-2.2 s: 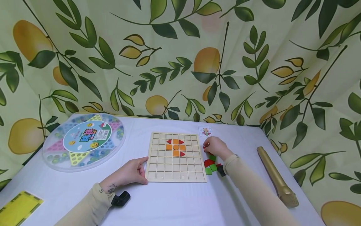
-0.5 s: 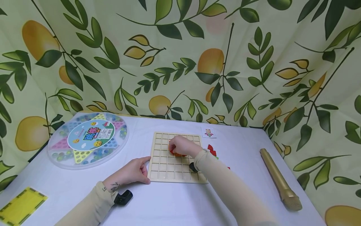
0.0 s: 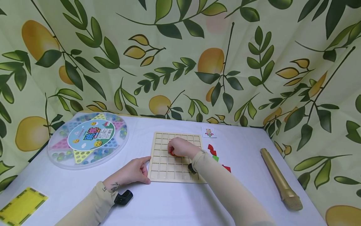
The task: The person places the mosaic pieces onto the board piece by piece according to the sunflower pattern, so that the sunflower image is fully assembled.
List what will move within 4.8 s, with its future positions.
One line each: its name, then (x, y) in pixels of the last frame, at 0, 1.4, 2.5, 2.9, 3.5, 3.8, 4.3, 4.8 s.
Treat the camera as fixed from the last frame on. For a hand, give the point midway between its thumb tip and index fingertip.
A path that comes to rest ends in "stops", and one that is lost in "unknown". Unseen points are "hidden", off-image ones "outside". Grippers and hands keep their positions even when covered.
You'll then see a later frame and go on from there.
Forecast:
green square mosaic piece: (216, 169) (216, 169) (216, 169) (217, 170) (217, 168) (198, 162) (180, 161) (178, 160)
right hand: (173, 155) (219, 156) (219, 173) (220, 173) (219, 171) (200, 165) (182, 165) (180, 165)

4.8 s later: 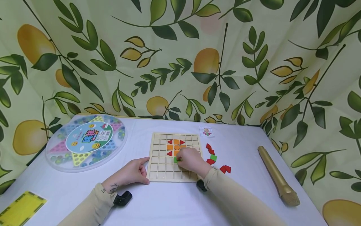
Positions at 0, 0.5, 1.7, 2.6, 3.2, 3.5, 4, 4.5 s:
green square mosaic piece: (213, 158) hidden (214, 157) (179, 166) stops
green square mosaic piece: (210, 171) (210, 171) (210, 171) (210, 171) (210, 171) (210, 171) (210, 172) (203, 164)
right hand: (178, 164) (203, 149) (216, 160) (181, 170) (183, 167) (201, 164) (212, 175) (206, 168)

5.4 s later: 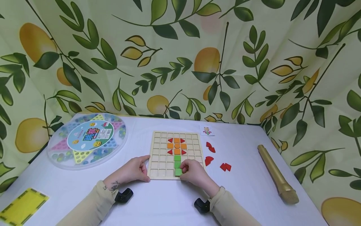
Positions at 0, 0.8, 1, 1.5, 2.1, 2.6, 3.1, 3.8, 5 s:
red quarter-circle mosaic piece: (212, 149) (212, 149) (212, 149) (212, 149) (211, 149) (202, 145) (186, 154) (184, 158) (185, 159)
right hand: (181, 176) (179, 176) (187, 165) (217, 149) (214, 153) (201, 146) (187, 155) (185, 159) (210, 147)

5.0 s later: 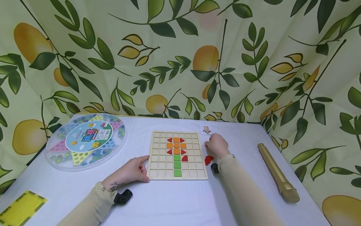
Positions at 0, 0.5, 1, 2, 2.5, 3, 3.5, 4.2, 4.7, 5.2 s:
red quarter-circle mosaic piece: (207, 144) (206, 143) (195, 143) (191, 158) stops
red quarter-circle mosaic piece: (210, 158) (210, 158) (210, 158) (210, 158) (210, 158) (210, 158) (209, 157) (213, 155) (197, 151) (186, 162)
right hand: (210, 146) (208, 146) (197, 143) (193, 157) (192, 160) (205, 153) (211, 161) (213, 162) (198, 151) (188, 160)

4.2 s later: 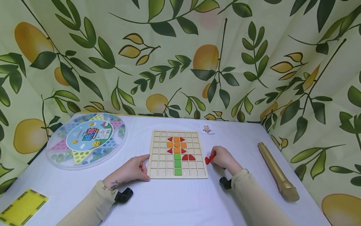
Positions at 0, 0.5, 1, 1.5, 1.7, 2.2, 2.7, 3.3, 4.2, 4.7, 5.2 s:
red quarter-circle mosaic piece: (213, 154) (197, 150) (186, 161) stops
red quarter-circle mosaic piece: (208, 161) hidden hidden hidden hidden hidden hidden hidden (208, 158) (202, 153) (175, 152)
right hand: (213, 161) (198, 150) (188, 159) (186, 162) (186, 162) (186, 163) (186, 163) (193, 152) (209, 163) (201, 153) (175, 150)

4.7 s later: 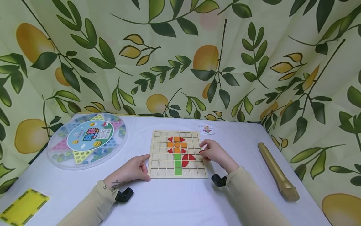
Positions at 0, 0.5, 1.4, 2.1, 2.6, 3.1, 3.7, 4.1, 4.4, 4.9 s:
red quarter-circle mosaic piece: (202, 153) (175, 152) (170, 157) stops
red quarter-circle mosaic piece: (223, 165) (223, 165) (223, 165) (223, 165) (223, 165) (223, 165) (224, 163) (219, 155) (196, 148) (164, 153)
right hand: (201, 153) (175, 150) (170, 155) (170, 156) (172, 156) (208, 153) (225, 168) (219, 162) (195, 151) (165, 154)

